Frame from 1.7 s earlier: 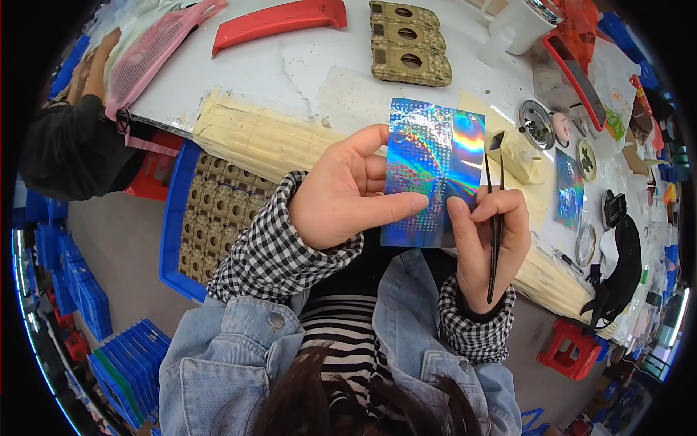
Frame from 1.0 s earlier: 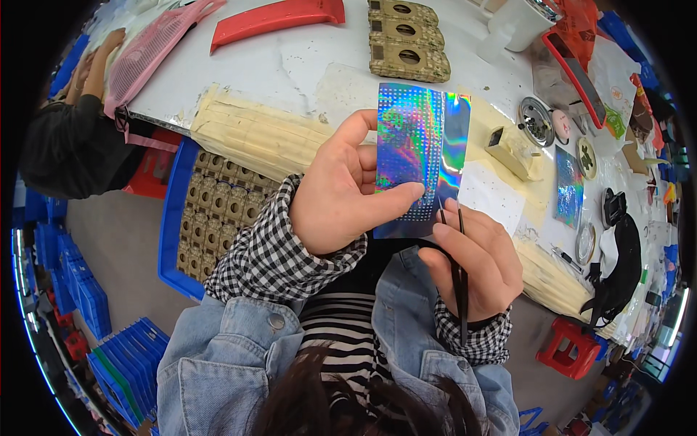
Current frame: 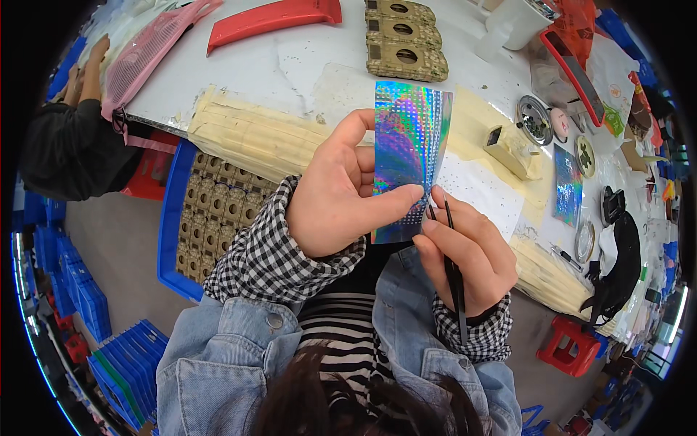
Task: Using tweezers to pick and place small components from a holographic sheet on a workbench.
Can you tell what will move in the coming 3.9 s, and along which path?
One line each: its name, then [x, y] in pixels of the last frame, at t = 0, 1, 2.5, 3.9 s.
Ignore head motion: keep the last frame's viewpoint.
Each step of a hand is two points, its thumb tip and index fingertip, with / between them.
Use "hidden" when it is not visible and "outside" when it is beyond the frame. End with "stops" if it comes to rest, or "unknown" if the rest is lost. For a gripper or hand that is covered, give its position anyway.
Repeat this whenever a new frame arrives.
right hand: [416, 233]/[431, 223] [415, 233]/[429, 221] [417, 231]/[425, 205] [416, 238]/[433, 219]

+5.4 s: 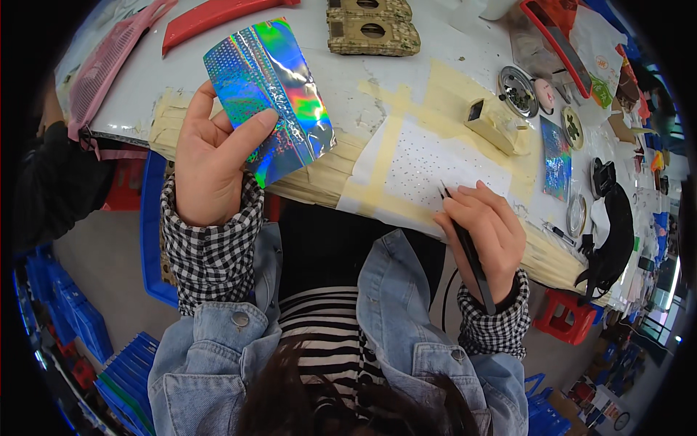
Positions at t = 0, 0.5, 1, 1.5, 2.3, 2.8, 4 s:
holographic sticker sheet: [271, 101] [270, 103] [270, 102] [284, 107] [309, 116] [393, 154] [395, 163]
black tweezers: [469, 249] [463, 249] [462, 248] [462, 249] [536, 250] [475, 281] [461, 273]
right hand: [446, 212]/[456, 203] [457, 221]/[446, 197] [455, 218]/[446, 196] [451, 218]/[444, 199] [487, 215]/[504, 208] [425, 264]/[455, 232] [410, 249]/[431, 215]

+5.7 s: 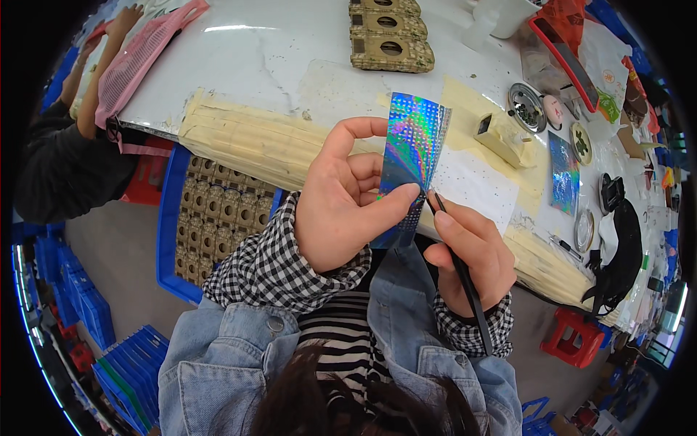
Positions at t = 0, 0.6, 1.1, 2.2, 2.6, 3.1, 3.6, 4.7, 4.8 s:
holographic sticker sheet: [412, 168] [419, 171] [422, 175] [457, 170] [437, 159] [426, 164] [428, 162] [422, 168] [424, 168]
black tweezers: [462, 272] [472, 272] [476, 272] [522, 239] [510, 250] [464, 274] stops
left hand: [414, 191]/[391, 130] [412, 189]/[390, 130] [407, 181]/[387, 126] [419, 208]/[406, 141] [412, 194]/[392, 134] [415, 199]/[392, 133] [415, 198]/[393, 132] [413, 196]/[393, 139] [414, 196]/[393, 139]
right hand: [414, 249]/[436, 215] [419, 253]/[443, 218] [430, 260]/[456, 216] [485, 203]/[524, 209] [507, 310]/[535, 202] [434, 237]/[449, 217] [433, 236]/[447, 216] [424, 248]/[439, 223] [425, 247]/[441, 222]

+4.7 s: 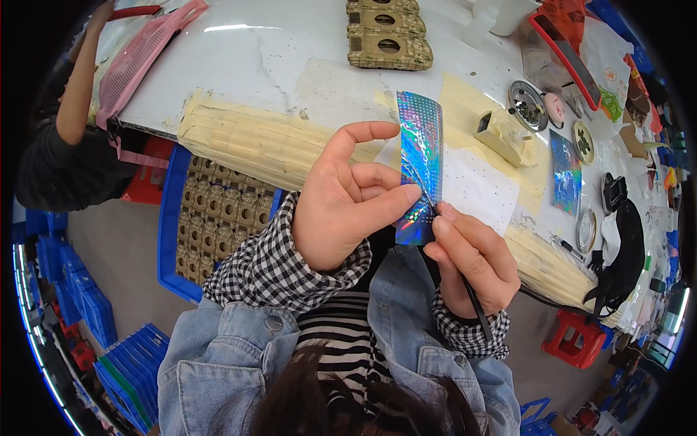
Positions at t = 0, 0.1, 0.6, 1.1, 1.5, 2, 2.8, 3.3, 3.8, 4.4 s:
holographic sticker sheet: [420, 167] [422, 167] [422, 167] [427, 168] [425, 162] [461, 179] [443, 164] [449, 155] [438, 154] [438, 157]
black tweezers: [463, 275] [465, 275] [463, 275] [481, 268] [491, 265] [517, 238] [529, 248] [459, 282] [458, 280] [449, 279]
left hand: [411, 195]/[391, 137] [411, 195]/[392, 137] [411, 196]/[390, 136] [410, 194]/[390, 137] [403, 187]/[381, 127] [420, 227]/[419, 157] [411, 199]/[398, 136] [417, 203]/[400, 135] [415, 204]/[398, 137] [413, 201]/[398, 143]
right hand: [423, 248]/[437, 222] [424, 247]/[438, 222] [423, 247]/[437, 222] [438, 245]/[453, 218] [455, 250]/[479, 217] [481, 214]/[516, 213] [529, 287]/[541, 202] [407, 278]/[432, 240] [403, 269]/[430, 235] [402, 258]/[426, 227]

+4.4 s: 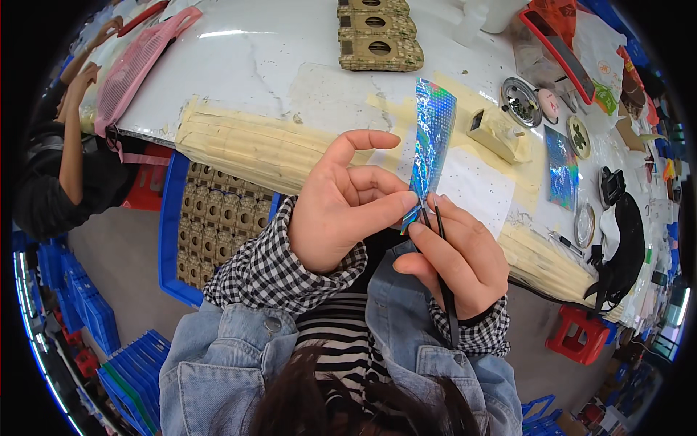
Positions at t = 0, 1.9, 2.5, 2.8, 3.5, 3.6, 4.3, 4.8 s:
holographic sticker sheet: [430, 156] [424, 150] [420, 150] [385, 120] [368, 117] [366, 118] [398, 139] [425, 160]
black tweezers: [444, 277] [441, 277] [445, 274] [459, 265] [453, 258] [454, 259] [482, 280] [472, 282]
left hand: [406, 201]/[391, 144] [404, 198]/[387, 141] [403, 196]/[386, 139] [360, 159]/[337, 114] [339, 147]/[319, 106] [338, 148]/[318, 106] [371, 173]/[351, 121] [394, 198]/[378, 134]
right hand: [397, 258]/[420, 226] [404, 246]/[411, 215] [407, 244]/[418, 214] [428, 234]/[437, 210] [438, 220]/[440, 206] [438, 221]/[441, 210] [429, 257]/[471, 222] [411, 273]/[444, 233]

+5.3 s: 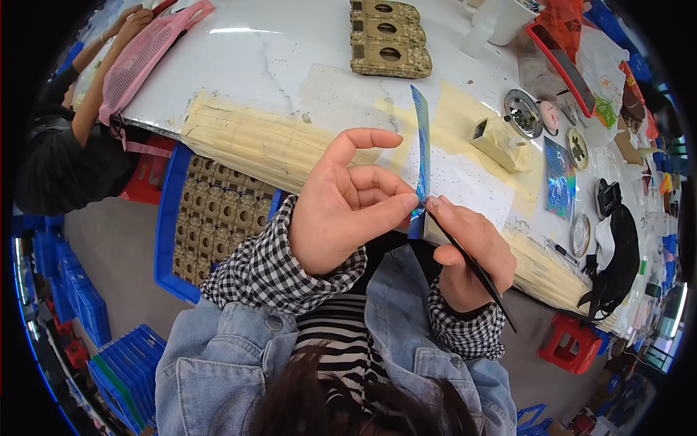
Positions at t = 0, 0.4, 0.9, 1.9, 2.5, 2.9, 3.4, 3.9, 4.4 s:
holographic sticker sheet: [421, 161] [416, 164] [418, 165] [409, 163] [413, 163] [404, 152] [385, 151] [364, 125] [393, 145]
black tweezers: [473, 265] [475, 264] [447, 281] [444, 281] [446, 281] [469, 279] [457, 256] [470, 260] [451, 273]
left hand: [406, 202]/[392, 144] [406, 200]/[390, 143] [406, 196]/[392, 145] [403, 196]/[389, 147] [403, 196]/[390, 148] [368, 166]/[348, 122] [338, 143]/[320, 104] [329, 140]/[316, 100] [368, 166]/[346, 116]
right hand: [420, 256]/[438, 208] [422, 252]/[439, 208] [402, 253]/[421, 217] [401, 251]/[416, 217] [400, 256]/[416, 219] [429, 252]/[447, 221] [432, 221]/[443, 201] [436, 231]/[453, 208] [405, 256]/[424, 223]

